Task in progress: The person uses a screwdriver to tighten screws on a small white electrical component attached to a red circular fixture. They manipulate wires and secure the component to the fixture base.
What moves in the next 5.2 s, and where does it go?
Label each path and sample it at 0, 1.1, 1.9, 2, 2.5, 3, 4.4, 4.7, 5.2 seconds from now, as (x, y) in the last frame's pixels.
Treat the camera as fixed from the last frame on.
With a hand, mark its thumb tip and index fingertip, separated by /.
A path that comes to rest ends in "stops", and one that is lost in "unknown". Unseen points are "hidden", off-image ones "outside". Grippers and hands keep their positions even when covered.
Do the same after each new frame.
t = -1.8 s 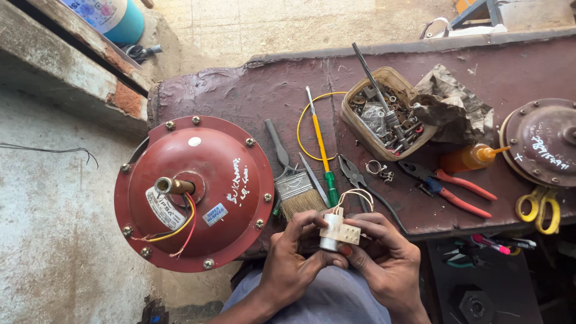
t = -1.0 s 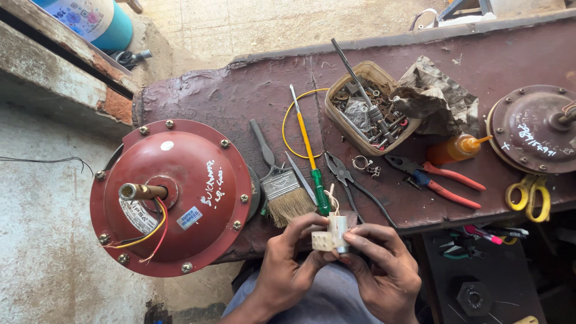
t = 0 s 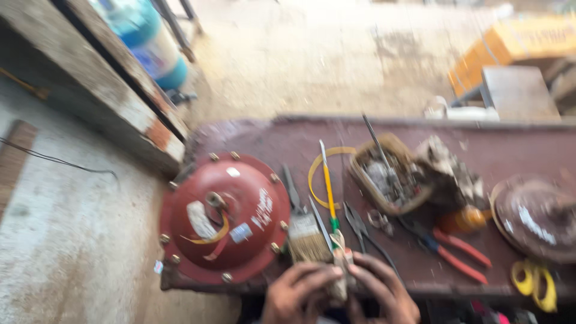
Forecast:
white capacitor with terminal block: (340, 273) hidden (280, 273) (277, 276) (253, 250) (237, 235) (236, 228) (239, 227) (233, 228)
red, yellow and black motor wires: (219, 236) hidden hidden hidden hidden (229, 177) hidden hidden hidden
left hand: (331, 294)/(336, 273) (264, 235)/(247, 171) (230, 226)/(229, 215) (226, 227)/(228, 216) (218, 232)/(234, 204) (228, 205)/(240, 204) (224, 204)/(232, 196) (236, 263)/(238, 187) (232, 246)/(238, 192)
right hand: (351, 291)/(353, 266) (317, 265)/(313, 253) (291, 265)/(277, 254) (286, 256)/(276, 253) (266, 225)/(251, 212) (264, 220)/(253, 195) (266, 217)/(248, 190) (270, 208)/(252, 185) (260, 211)/(256, 190)

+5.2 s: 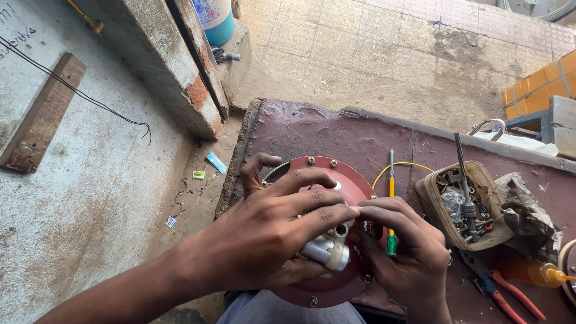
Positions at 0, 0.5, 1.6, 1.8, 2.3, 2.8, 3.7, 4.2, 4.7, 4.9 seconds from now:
small green-handled screwdriver: hidden hidden hidden hidden hidden hidden (460, 286) (407, 272) stops
long yellow screwdriver with green handle: (392, 205) (392, 205) (392, 205) (409, 209) (405, 211) stops
paintbrush with dark handle: hidden hidden (382, 230) (382, 230) (408, 229) (400, 233) stops
left hand: (326, 270)/(354, 214) (323, 271)/(352, 216) (317, 276)/(355, 213) (309, 266)/(354, 210) (318, 268)/(358, 211) (328, 271)/(363, 214) (328, 273)/(362, 218) (322, 278)/(358, 222) stops
right hand: (355, 232)/(362, 209) (351, 250)/(363, 230) (403, 264)/(408, 256) (383, 239)/(386, 226) (358, 253)/(350, 230) (353, 269)/(342, 257) (472, 302)/(475, 288) (410, 278)/(430, 264) (401, 288)/(423, 275) (404, 287)/(423, 276)

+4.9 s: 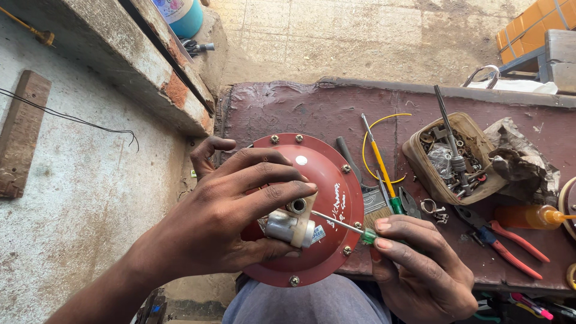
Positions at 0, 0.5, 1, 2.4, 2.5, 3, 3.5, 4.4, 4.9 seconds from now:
small green-handled screwdriver: (368, 236) (369, 226) (368, 225) (356, 227) (356, 227) (357, 228) (353, 229) (351, 231) (350, 225)
right hand: (369, 252)/(386, 238) (375, 231)/(385, 219) (369, 233)/(380, 221) (360, 235)/(357, 216) (356, 234)/(356, 215) (348, 238)/(356, 210) (346, 235)/(351, 213) (341, 235)/(344, 215) (338, 246)/(347, 212)

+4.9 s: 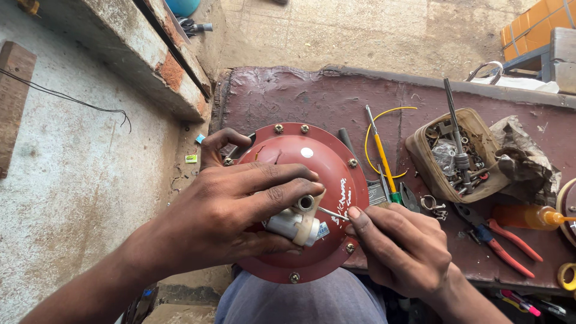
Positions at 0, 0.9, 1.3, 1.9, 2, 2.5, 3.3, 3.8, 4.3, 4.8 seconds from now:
small green-handled screwdriver: (357, 222) (353, 223) (362, 226) (351, 218) (351, 219) (353, 224) (352, 227) (352, 226) (365, 233) (352, 230)
left hand: (290, 247)/(315, 190) (282, 245)/(313, 176) (287, 245)/(313, 168) (277, 243)/(308, 176) (281, 244)/(311, 176) (281, 249)/(313, 180) (287, 254)/(317, 182) (283, 253)/(316, 179) (293, 259)/(318, 191) (282, 247)/(315, 186)
right hand: (343, 243)/(355, 209) (345, 227)/(352, 212) (346, 227)/(348, 205) (364, 223)/(354, 205) (359, 219)/(353, 200) (349, 229)/(350, 205) (356, 235)/(346, 209) (354, 236)/(346, 215) (358, 244)/(357, 222) (348, 240)/(344, 214)

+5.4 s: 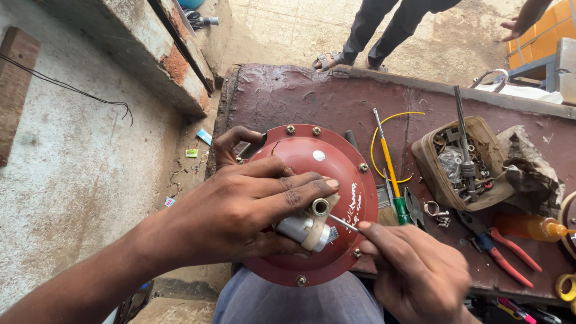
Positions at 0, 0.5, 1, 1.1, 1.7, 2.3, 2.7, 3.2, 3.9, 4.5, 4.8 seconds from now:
small green-handled screwdriver: (366, 235) (367, 235) (372, 233) (377, 241) (373, 237) (372, 232) (374, 236) (369, 229) (369, 227) (375, 233) (364, 226)
left hand: (291, 250)/(326, 188) (296, 249)/(332, 195) (287, 243)/(332, 183) (292, 242)/(334, 182) (290, 247)/(332, 186) (291, 249)/(334, 186) (297, 247)/(334, 185) (292, 249)/(332, 178) (298, 247)/(336, 179) (283, 241)/(335, 182) (295, 244)/(341, 181)
right hand: (353, 244)/(361, 224) (360, 233)/(363, 215) (373, 240)/(370, 220) (351, 245)/(369, 224) (354, 245)/(365, 219) (359, 238)/(366, 220) (355, 244)/(369, 222) (356, 239)/(360, 213) (355, 247)/(364, 219) (360, 239)/(358, 226) (354, 244)/(351, 206)

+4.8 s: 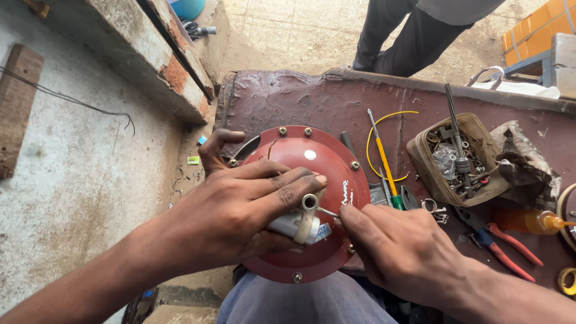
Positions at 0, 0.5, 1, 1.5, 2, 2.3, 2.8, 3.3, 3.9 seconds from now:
white capacitor with terminal block: (297, 222) (323, 232) (322, 186) (311, 195) stops
small green-handled screwdriver: (351, 221) (402, 182) (406, 205) (340, 249) (363, 254) (376, 257) (396, 262) (398, 259) (397, 254)
red, yellow and black motor wires: hidden (292, 228) (292, 228) (276, 227) (293, 220) (318, 239) (341, 237) (340, 234) (339, 232)
left hand: (284, 239)/(322, 176) (332, 271)/(285, 204) (289, 211)/(293, 188) (277, 218)/(280, 194) (294, 236)/(298, 218) (325, 236)/(327, 224) (336, 241)/(333, 234) (333, 239)/(337, 223) (337, 237)/(341, 220)
right hand: (343, 239)/(337, 202) (394, 186)/(393, 174) (396, 214)/(402, 199) (315, 235)/(326, 224) (337, 232)/(342, 220) (361, 229)/(371, 207) (388, 218)/(392, 224) (374, 223)/(374, 232) (373, 230)/(371, 227)

